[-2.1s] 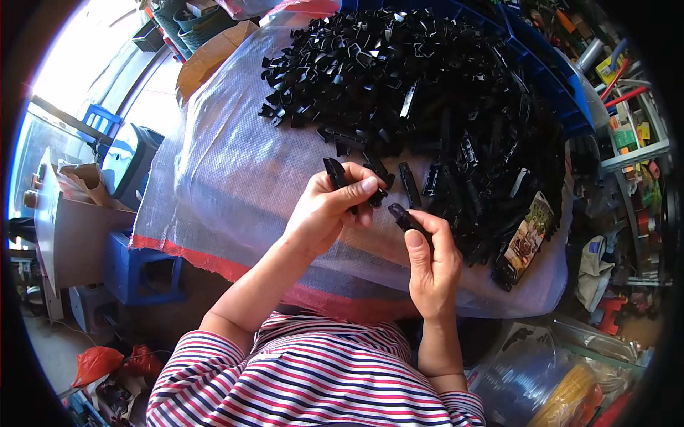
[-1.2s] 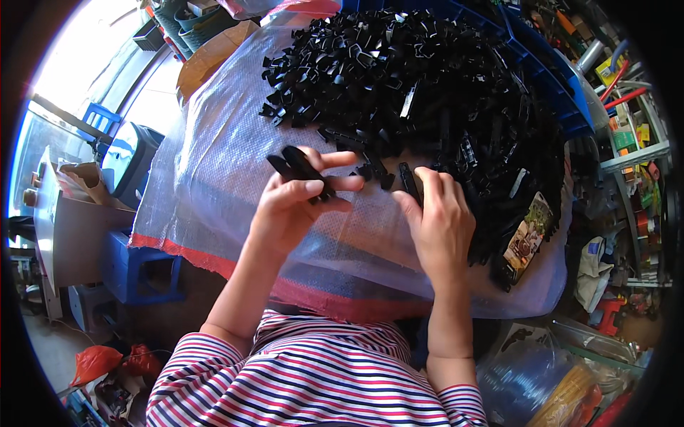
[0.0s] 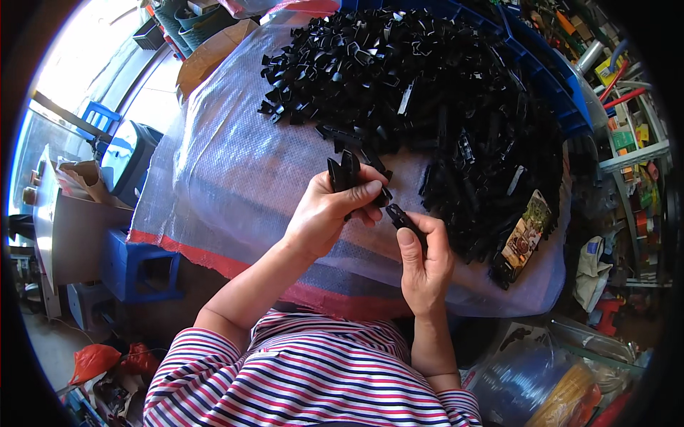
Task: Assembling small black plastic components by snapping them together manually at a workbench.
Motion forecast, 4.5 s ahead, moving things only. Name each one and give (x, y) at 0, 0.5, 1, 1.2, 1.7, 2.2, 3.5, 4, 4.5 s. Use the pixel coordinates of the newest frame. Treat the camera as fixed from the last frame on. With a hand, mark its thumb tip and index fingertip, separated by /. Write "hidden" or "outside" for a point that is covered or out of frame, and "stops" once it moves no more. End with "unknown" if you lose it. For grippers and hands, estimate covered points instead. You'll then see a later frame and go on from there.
bunch of black plastic clips: (343, 174) (345, 182) (319, 181) (282, 146) (323, 139) (304, 141) (337, 178) (331, 192) (459, 181)
long black plastic piece: (403, 221) (395, 216) (353, 190) hidden hidden hidden hidden hidden hidden
left hand: (377, 185)/(382, 181) (380, 195)/(378, 190) (344, 183)/(357, 175) (304, 153)/(312, 137) (322, 148)/(325, 128) (332, 149)/(324, 139) (377, 193)/(367, 177) (371, 189)/(363, 177) (469, 205)/(461, 170)
right hand: (400, 232)/(408, 218) (403, 227)/(402, 219) (362, 206)/(374, 196) (419, 188)/(427, 178) (402, 209)/(403, 191) (378, 196)/(387, 168) (399, 218)/(400, 211) (380, 210)/(386, 204) (441, 205)/(487, 161)

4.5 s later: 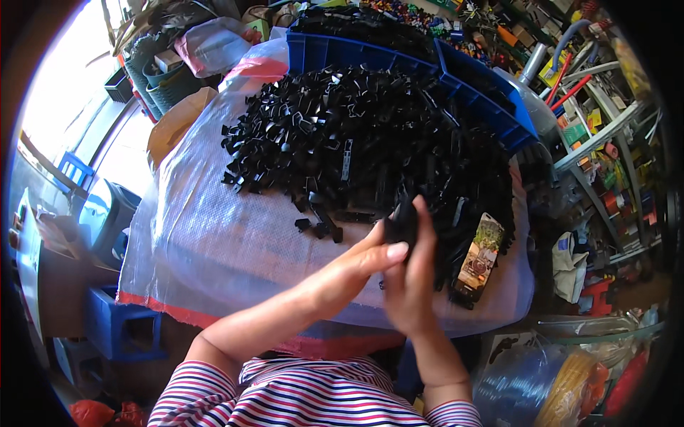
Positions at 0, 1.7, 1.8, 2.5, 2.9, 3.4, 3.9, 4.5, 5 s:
long black plastic piece: hidden (338, 246) (339, 248) (344, 262) (361, 261) (350, 254) (319, 239) (292, 202) (288, 222)
long black plastic piece: hidden hidden hidden hidden hidden hidden hidden (366, 241) (345, 254)
left hand: (403, 247)/(405, 213) (323, 233)/(338, 204) (323, 233)/(338, 206) (327, 229)/(332, 236) (326, 220)/(329, 225) (332, 231)/(334, 236) (315, 239)/(322, 236) (285, 201)/(294, 191) (322, 224)/(323, 221)
right hand: (386, 249)/(424, 203) (337, 247)/(341, 234) (339, 248)/(341, 236) (348, 260)/(347, 242) (356, 269)/(355, 253) (364, 261)/(361, 256) (326, 250)/(331, 253) (360, 248)/(373, 234) (352, 260)/(351, 250)

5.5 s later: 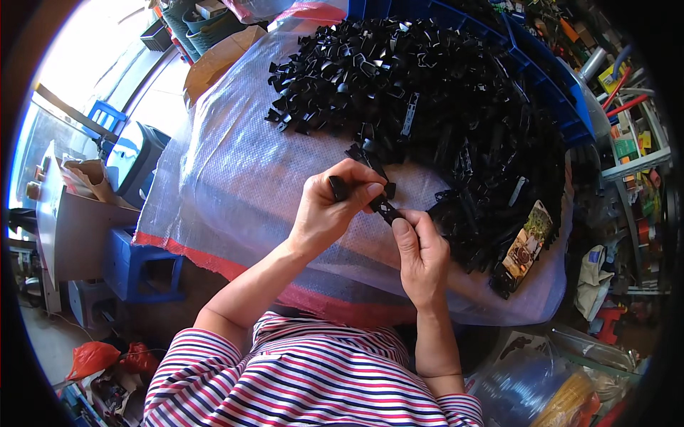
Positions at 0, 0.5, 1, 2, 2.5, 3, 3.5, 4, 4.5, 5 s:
bunch of black plastic clips: hidden (339, 189) (307, 155) (314, 156) (337, 163) (358, 183) (325, 196) (336, 151) (332, 156) (338, 172)
long black plastic piece: hidden hidden hidden (423, 202) (404, 222) (408, 216) (360, 199) hidden hidden hidden
long black plastic piece: hidden hidden (374, 168) (374, 168) (374, 168) (374, 168) (374, 168) (390, 179) (389, 199) (382, 214)
left hand: (381, 189)/(382, 185) (363, 183)/(376, 174) (337, 165)/(345, 151) (341, 164)/(347, 156) (367, 168)/(369, 166) (392, 190)/(390, 187) (351, 194)/(359, 189) (348, 147)/(348, 133) (340, 164)/(344, 150) (362, 204)/(360, 182)
right hand: (399, 222)/(398, 215) (380, 214)/(397, 200) (542, 250)/(534, 252) (426, 210)/(430, 199) (406, 231)/(411, 215) (418, 228)/(415, 221) (362, 211)/(379, 208) (396, 196)/(406, 180) (387, 212)/(388, 195) (369, 217)/(381, 191)

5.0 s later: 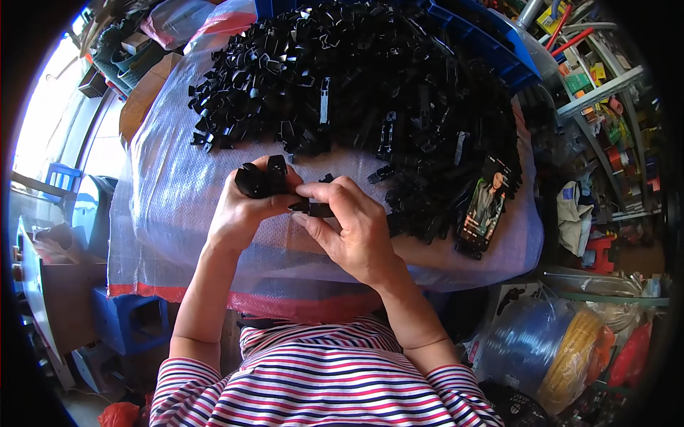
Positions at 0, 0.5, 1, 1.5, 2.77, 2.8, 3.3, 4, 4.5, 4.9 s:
bunch of black plastic clips: (262, 179) (271, 179) (268, 173) (282, 195) (348, 207) (346, 205) (485, 98) hidden hidden hidden
long black plastic piece: (314, 209) (334, 202) (354, 195) (328, 206) hidden hidden hidden hidden hidden hidden
long black plastic piece: hidden hidden hidden hidden hidden hidden hidden hidden (340, 185) (361, 204)
small black plastic cap: hidden hidden hidden hidden hidden hidden hidden (324, 180) (300, 177) (315, 189)
left hand: (293, 204)/(286, 183) (298, 187)/(303, 178) (297, 174)/(299, 169) (311, 197)/(306, 192) (371, 254)/(365, 187) (371, 248)/(364, 187) (336, 204)/(319, 158) (322, 182)/(326, 163) (302, 180)/(308, 165) (306, 176)/(314, 177)

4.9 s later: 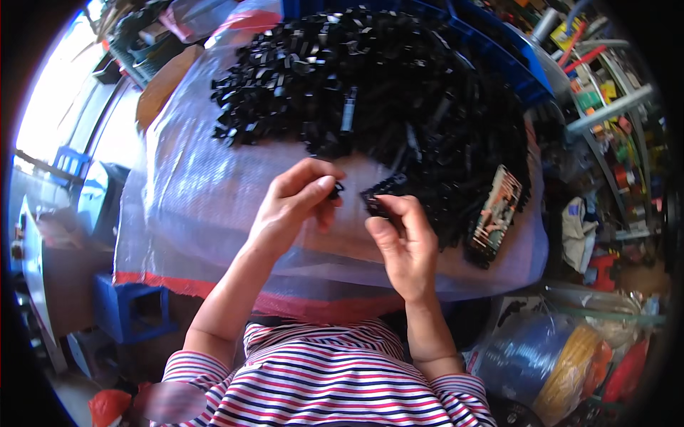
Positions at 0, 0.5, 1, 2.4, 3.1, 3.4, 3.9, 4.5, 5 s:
long black plastic piece: (379, 207) (354, 211) (298, 183) (304, 182) hidden hidden hidden hidden hidden
bunch of black plastic clips: hidden hidden hidden hidden (246, 160) (267, 125) (232, 133) (330, 182) (289, 158)
long black plastic piece: hidden hidden hidden hidden hidden (372, 184) (343, 214) (336, 240) (354, 228)
left hand: (326, 177)/(334, 179) (336, 190)/(342, 192) (275, 167)/(300, 169) (337, 185)/(340, 183) (258, 164)/(270, 150) (268, 123)/(266, 110) (256, 133)/(253, 128) (314, 186)/(324, 165) (313, 179)/(313, 166)
right hand: (369, 221)/(375, 202) (365, 220)/(364, 214) (341, 210)/(341, 192) (367, 218)/(367, 210) (402, 183)/(389, 165) (388, 178)/(384, 173) (351, 220)/(356, 209) (343, 244)/(348, 232) (360, 235)/(356, 217)

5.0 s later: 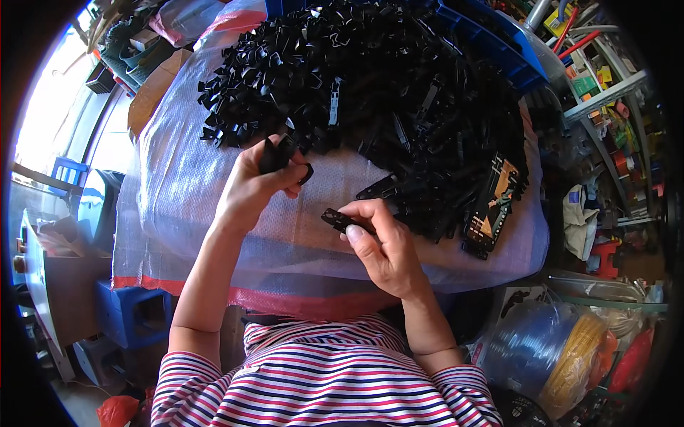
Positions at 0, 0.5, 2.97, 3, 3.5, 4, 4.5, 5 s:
bunch of black plastic clips: (276, 155) (307, 181) (232, 152) (238, 155) (271, 184) (278, 181) (280, 168) (294, 195)
long black plastic piece: (344, 222) (360, 212) hidden hidden hidden hidden hidden hidden
long black plastic piece: hidden hidden (344, 219) (346, 220) (354, 218) (334, 212) (354, 203) (337, 204)
left hand: (301, 174)/(301, 162) (332, 200)/(335, 193) (246, 149)/(244, 140) (249, 153)/(248, 141) (286, 185)/(284, 169) (316, 196)/(312, 185) (315, 176)/(313, 168) (320, 195)/(315, 184)
right hand: (350, 229)/(345, 211) (339, 216)/(352, 197) (335, 228)/(332, 210) (336, 228)/(333, 211) (333, 222)/(341, 191) (315, 219)/(325, 188) (352, 209)/(355, 193) (340, 208)/(343, 204)

